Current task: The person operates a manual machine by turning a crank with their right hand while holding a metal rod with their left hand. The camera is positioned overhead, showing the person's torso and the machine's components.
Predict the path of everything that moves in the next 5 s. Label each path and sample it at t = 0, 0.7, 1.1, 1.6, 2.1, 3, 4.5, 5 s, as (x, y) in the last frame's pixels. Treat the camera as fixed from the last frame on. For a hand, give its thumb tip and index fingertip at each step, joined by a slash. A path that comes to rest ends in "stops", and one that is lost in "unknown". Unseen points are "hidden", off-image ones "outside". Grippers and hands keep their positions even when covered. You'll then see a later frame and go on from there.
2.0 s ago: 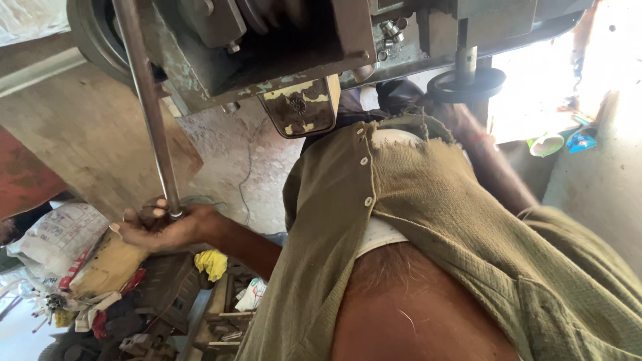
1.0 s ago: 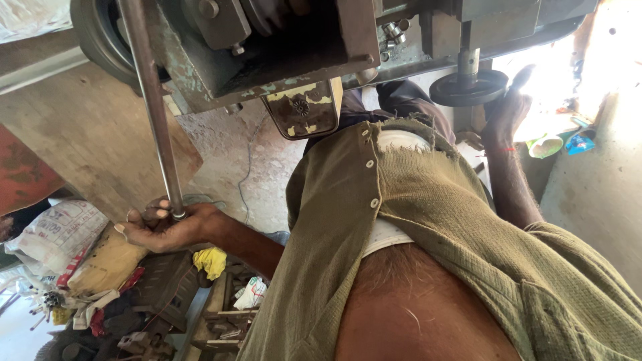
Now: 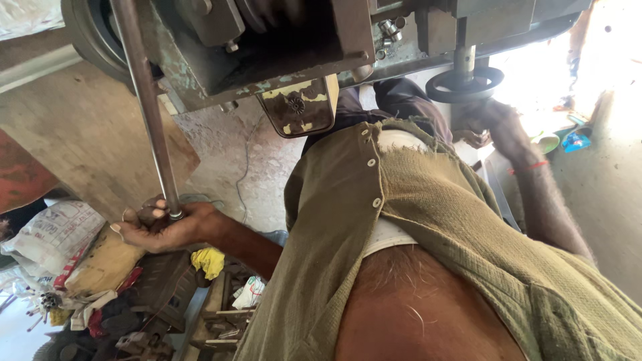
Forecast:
left hand: (149, 209)/(126, 226) (130, 236)/(130, 218) (150, 216)/(120, 231) (119, 236)/(128, 215) (125, 236)/(131, 214) (121, 237)/(134, 217) (123, 238)/(131, 216) (124, 236)/(130, 214)
right hand: (479, 111)/(466, 111) (472, 111)/(462, 112) (462, 105)/(457, 113) (534, 69)/(489, 90) (464, 95)/(454, 111) (436, 100)/(436, 92) (532, 71)/(488, 96) (488, 97)/(478, 98)

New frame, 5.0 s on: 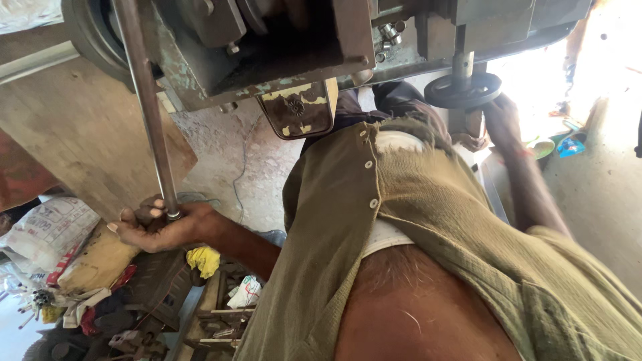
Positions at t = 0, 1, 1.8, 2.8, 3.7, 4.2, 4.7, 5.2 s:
long steel lever rod: (148, 107) (146, 105) (146, 105) (142, 106) (143, 103) (148, 101) (143, 95) (139, 94)
right hand: (483, 99)/(474, 99) (436, 105)/(430, 105) (527, 73)/(479, 86) (427, 108)/(424, 104) (444, 121)/(447, 118) (529, 73)/(482, 93) (489, 94)/(463, 107) (452, 117)/(442, 119)

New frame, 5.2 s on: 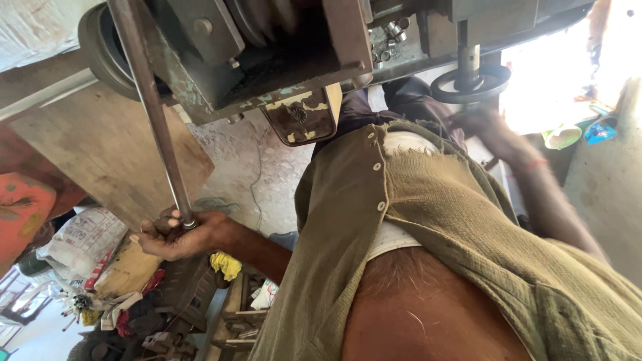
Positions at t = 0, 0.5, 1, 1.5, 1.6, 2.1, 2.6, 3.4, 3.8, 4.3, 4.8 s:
right hand: (463, 113)/(454, 116) (431, 106)/(432, 98) (450, 115)/(458, 109) (539, 62)/(494, 93) (538, 62)/(490, 83) (441, 110)/(433, 110) (431, 101)/(433, 108) (448, 114)/(441, 113) (537, 69)/(491, 85) (541, 59)/(495, 89) (482, 87)/(473, 88)

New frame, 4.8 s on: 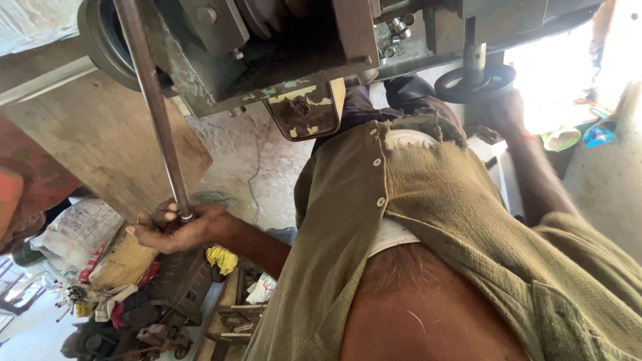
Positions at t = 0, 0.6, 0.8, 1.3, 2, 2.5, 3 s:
long steel lever rod: (157, 108) (163, 105) (161, 104) (162, 106) (160, 104) (161, 100) (171, 104)
left hand: (138, 239)/(145, 217) (140, 238)/(152, 218) (139, 238)/(150, 218) (144, 239)/(150, 218) (143, 236)/(149, 214) (145, 229)/(145, 212) (155, 218)/(166, 200)
right hand: (486, 85)/(477, 86) (449, 97)/(453, 98) (481, 105)/(472, 108) (530, 69)/(493, 83) (554, 55)/(508, 88) (488, 86)/(483, 85) (482, 102)/(467, 105)

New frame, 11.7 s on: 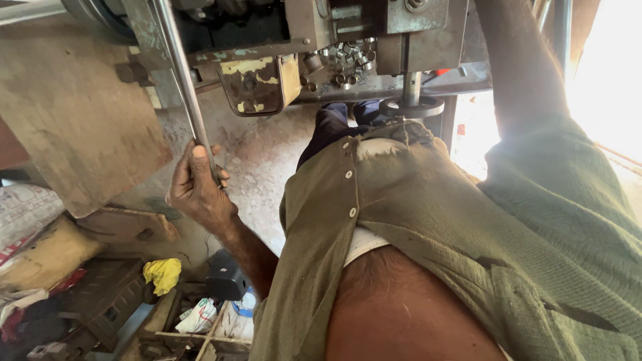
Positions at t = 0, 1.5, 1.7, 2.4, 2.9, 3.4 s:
black crank handwheel: (411, 106) (411, 106) (411, 106) (411, 106) (391, 98) (378, 91)
long steel lever rod: (187, 88) (164, 72) (159, 75) (162, 84) (160, 78) (131, 88)
left hand: (198, 150)/(195, 141) (195, 140)/(193, 135) (207, 138)/(189, 124) (208, 140)/(177, 113) (134, 156)/(130, 148) (92, 200)/(84, 177)

